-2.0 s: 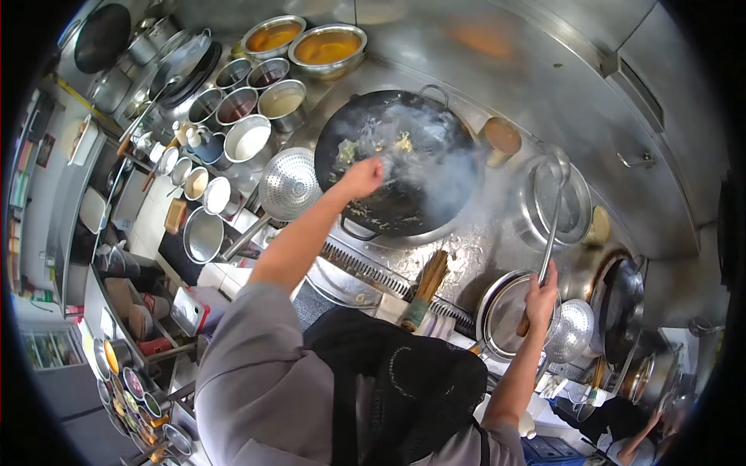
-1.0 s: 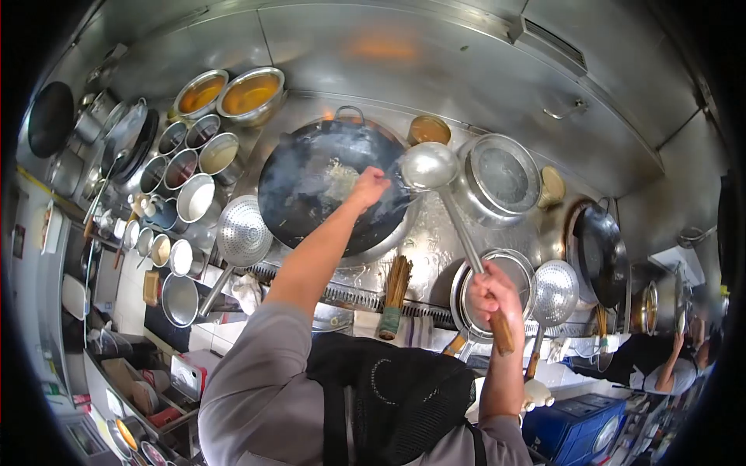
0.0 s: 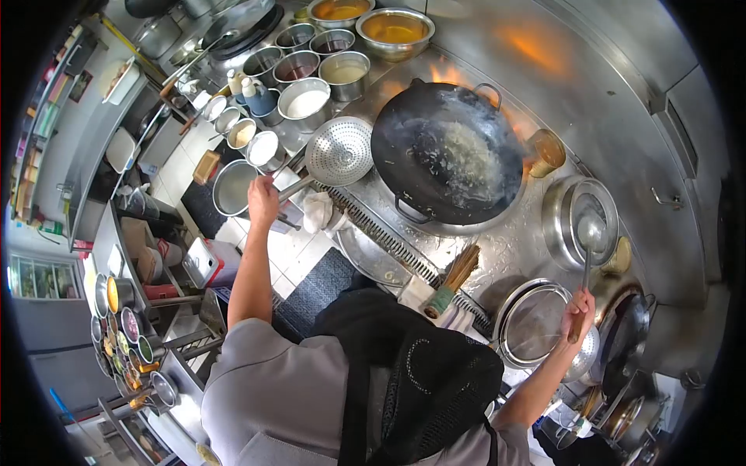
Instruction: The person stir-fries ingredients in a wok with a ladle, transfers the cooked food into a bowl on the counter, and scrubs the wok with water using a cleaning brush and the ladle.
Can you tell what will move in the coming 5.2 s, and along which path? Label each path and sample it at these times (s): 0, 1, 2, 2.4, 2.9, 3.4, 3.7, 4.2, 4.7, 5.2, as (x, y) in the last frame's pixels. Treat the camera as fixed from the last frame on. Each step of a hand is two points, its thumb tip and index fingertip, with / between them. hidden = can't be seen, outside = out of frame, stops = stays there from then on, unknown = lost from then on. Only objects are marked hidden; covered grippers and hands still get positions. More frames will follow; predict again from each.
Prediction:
steel ladle with wooden handle: (587, 266) (373, 137) (343, 119) (357, 126) (354, 121) (367, 139) (376, 141) (389, 167) (395, 175) (408, 168)
bamboo wok brush: (452, 281) (455, 280) (474, 133) (454, 167) (479, 143) (441, 163) (470, 137) (424, 162) (441, 161) (522, 135)
left hand: (273, 186)/(272, 177) (362, 164)/(355, 141) (297, 122)/(292, 118) (333, 143)/(327, 134) (321, 132)/(318, 128) (304, 140)/(302, 138) (306, 146)/(306, 143) (338, 192)/(340, 189) (351, 207)/(356, 221) (355, 208)/(354, 207)
right hand: (589, 288)/(584, 282) (437, 258)/(456, 247) (453, 153)/(469, 133) (446, 182)/(457, 164) (466, 171)/(481, 150) (442, 173)/(450, 165) (469, 161)/(484, 140) (435, 187)/(443, 165) (461, 186)/(471, 162) (512, 158)/(532, 146)

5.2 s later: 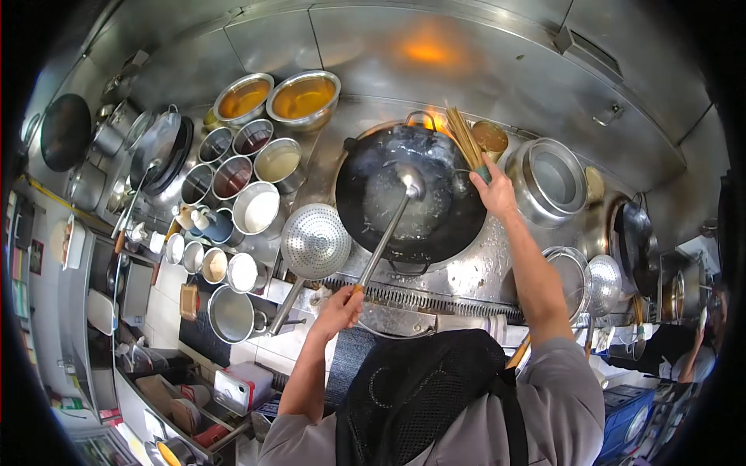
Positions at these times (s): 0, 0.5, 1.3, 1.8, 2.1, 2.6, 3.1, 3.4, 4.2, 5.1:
steel ladle with wooden handle: (388, 233) (386, 232) (381, 232) (374, 232) (379, 233) (378, 235) (384, 216) (379, 211) (389, 229) (384, 255)
bamboo wok brush: (467, 146) (427, 166) (452, 191) (453, 161) (435, 171) (443, 182) (468, 106) (491, 91) (486, 157) (400, 242)
left hand: (362, 292)/(360, 291) (362, 292)/(352, 280) (359, 279)/(378, 279) (351, 280)/(372, 281) (355, 283)/(373, 285) (354, 289)/(349, 272) (354, 294)/(345, 275) (337, 298)/(329, 277) (344, 308)/(337, 287) (357, 294)/(368, 299)
right hand: (471, 175)/(483, 154) (454, 186)/(456, 161) (461, 205)/(462, 180) (463, 194)/(468, 171) (447, 203)/(445, 178) (449, 193)/(452, 171) (487, 143)/(497, 112) (523, 134)/(519, 96) (508, 190)/(511, 158) (441, 260)/(434, 227)

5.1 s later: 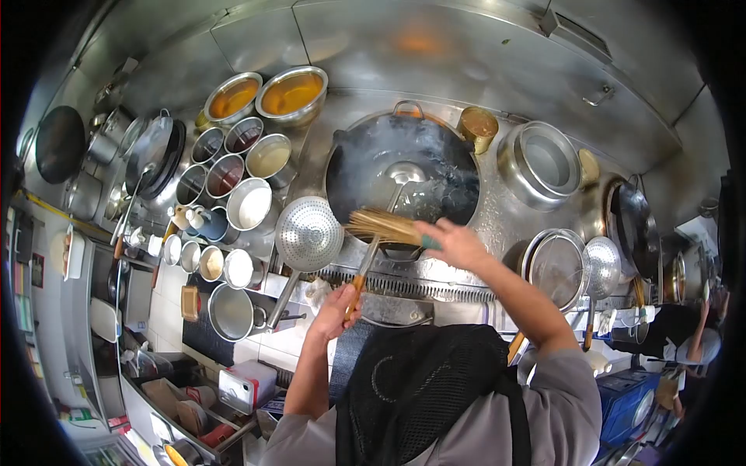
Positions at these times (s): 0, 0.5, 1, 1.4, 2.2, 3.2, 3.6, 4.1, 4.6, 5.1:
steel ladle with wooden handle: (375, 242) (379, 228) (400, 217) (374, 184) (463, 266) (476, 274) stops
bamboo wok brush: (390, 228) (450, 149) (465, 141) (483, 123) (577, 190) (375, 204) (405, 166) (432, 208) (419, 199) (437, 201)
white cloth: (317, 294) (317, 294) (317, 294) (317, 294) (317, 294) (317, 294) (330, 295) (379, 271) (385, 260) (381, 259)
left hand: (350, 283)/(362, 287) (347, 290)/(337, 277) (351, 297)/(350, 280) (339, 292)/(351, 275) (417, 341)/(414, 320) (314, 301)/(298, 284) (330, 297)/(333, 286) (369, 256)/(394, 261) (395, 254)/(395, 252) (388, 252)/(390, 248)
right hand: (433, 245)/(424, 212) (468, 175)/(473, 147) (497, 160)/(490, 128) (528, 156)/(520, 115) (586, 236)/(599, 207) (396, 227)/(398, 212) (410, 187)/(422, 172) (444, 209)/(450, 201) (422, 212)/(426, 196) (448, 223)/(452, 200)

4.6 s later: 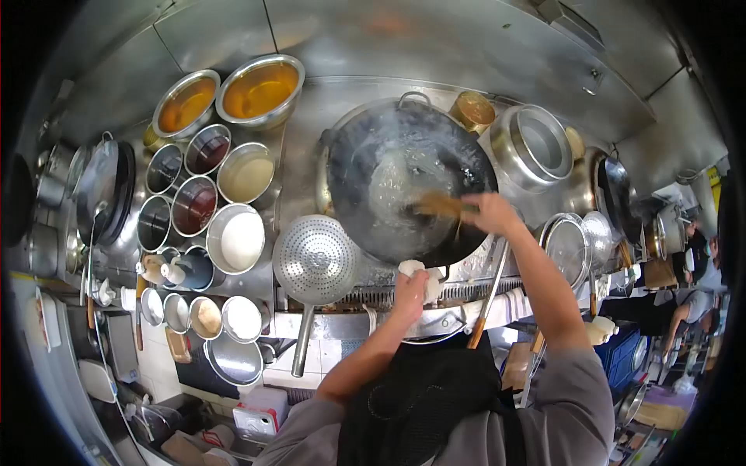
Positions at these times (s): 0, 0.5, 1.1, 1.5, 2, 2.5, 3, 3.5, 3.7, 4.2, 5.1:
bamboo wok brush: (444, 206) (460, 206) (399, 230) (404, 178) (401, 162) (461, 228) (458, 205) (386, 223) (467, 224) (472, 308) (465, 252)
white cloth: (420, 281) (416, 280) (422, 278) (422, 280) (420, 279) (420, 278) (415, 277) (417, 277) (414, 276) (411, 278) (430, 293)
left hand: (425, 270)/(424, 267) (420, 270)/(418, 264) (418, 273)/(419, 265) (417, 272)/(419, 264) (417, 272)/(419, 264) (418, 271)/(420, 263) (413, 271)/(414, 264) (416, 270)/(415, 262) (414, 264)/(413, 258) (420, 264)/(419, 260) (442, 289)/(425, 275)
right hand: (452, 222)/(449, 202) (476, 228)/(477, 203) (435, 241)/(427, 221) (425, 201)/(426, 183) (423, 186)/(424, 167) (479, 240)/(470, 220) (473, 226)/(472, 201) (424, 236)/(416, 218) (492, 237)/(486, 221) (478, 330)/(497, 311) (491, 284)/(483, 260)

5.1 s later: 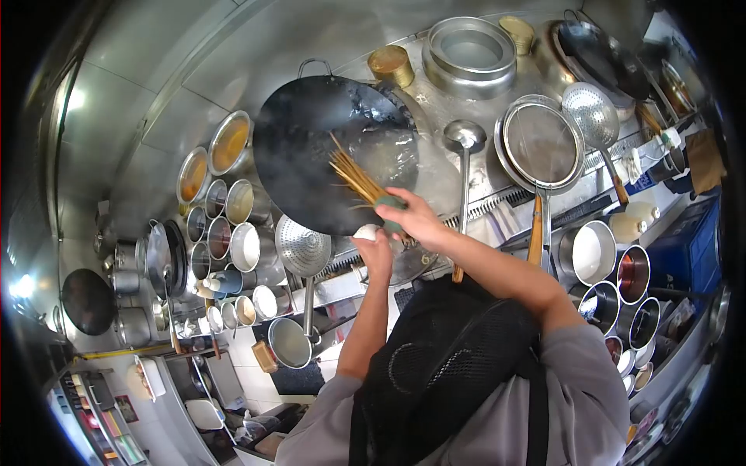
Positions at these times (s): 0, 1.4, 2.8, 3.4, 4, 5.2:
bamboo wok brush: (366, 186) (447, 175) (449, 224) (449, 224) hidden hidden
white cloth: (369, 234) (365, 222) (337, 284) (344, 293) hidden hidden
left hand: (380, 227)/(362, 220) (363, 211)/(367, 209) (336, 280)/(321, 262) (410, 340)/(414, 322) (486, 368)/(495, 352) (558, 327)/(553, 325)
right hand: (380, 204)/(389, 186) (444, 220)/(461, 190) (417, 336)/(417, 314) (446, 402)/(451, 392) unknown

